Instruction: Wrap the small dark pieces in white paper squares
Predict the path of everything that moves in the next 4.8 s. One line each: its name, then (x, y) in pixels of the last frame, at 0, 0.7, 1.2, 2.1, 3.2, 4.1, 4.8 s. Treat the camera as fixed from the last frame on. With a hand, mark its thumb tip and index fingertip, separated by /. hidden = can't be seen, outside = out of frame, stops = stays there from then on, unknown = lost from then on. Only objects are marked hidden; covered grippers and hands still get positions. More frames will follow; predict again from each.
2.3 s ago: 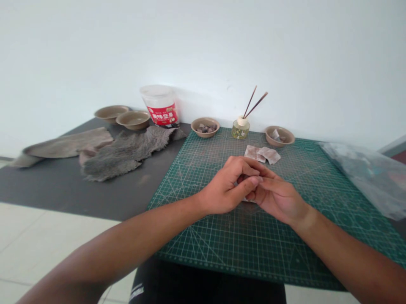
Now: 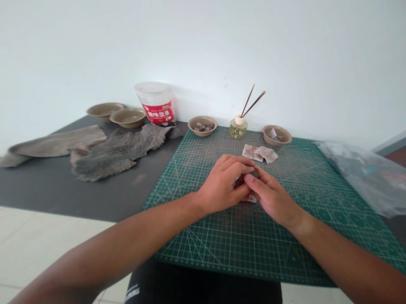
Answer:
small dark brown piece: (253, 174) (249, 177) (254, 174) hidden (238, 187) (255, 169) (253, 169)
right hand: (245, 176)/(236, 167) (253, 169)/(242, 183) (261, 164)/(242, 177) (229, 226)/(222, 222) (242, 198)/(243, 199) (261, 167)/(258, 164) (259, 166)/(256, 165)

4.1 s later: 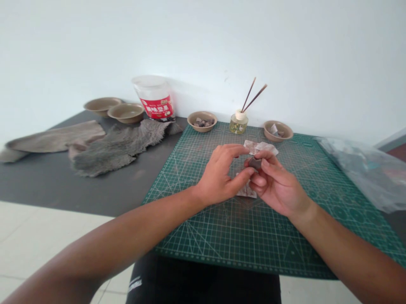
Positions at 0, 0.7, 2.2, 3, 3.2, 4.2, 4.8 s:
small dark brown piece: (255, 164) (253, 164) (244, 184) hidden hidden hidden hidden
left hand: (250, 171)/(251, 153) (252, 171)/(255, 158) (238, 192)/(240, 176) stops
right hand: (262, 162)/(258, 158) (260, 161)/(256, 160) (244, 187)/(241, 186) (246, 185)/(242, 188) (247, 185)/(243, 187) (251, 184)/(252, 186) (248, 179)/(248, 182)

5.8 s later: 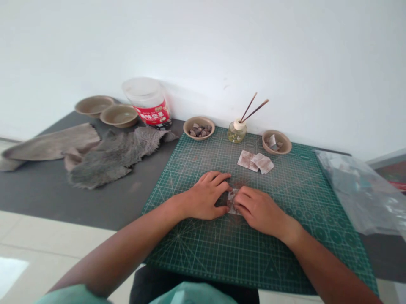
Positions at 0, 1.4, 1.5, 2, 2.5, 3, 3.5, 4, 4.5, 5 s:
right hand: (236, 206)/(237, 209) (240, 201)/(239, 203) (242, 198)/(241, 200) (240, 203)/(240, 206) (241, 198)/(241, 200) (241, 201)/(240, 203) (244, 197)/(244, 199) (242, 197)/(241, 199) (241, 202)/(239, 204) (241, 198)/(239, 200)

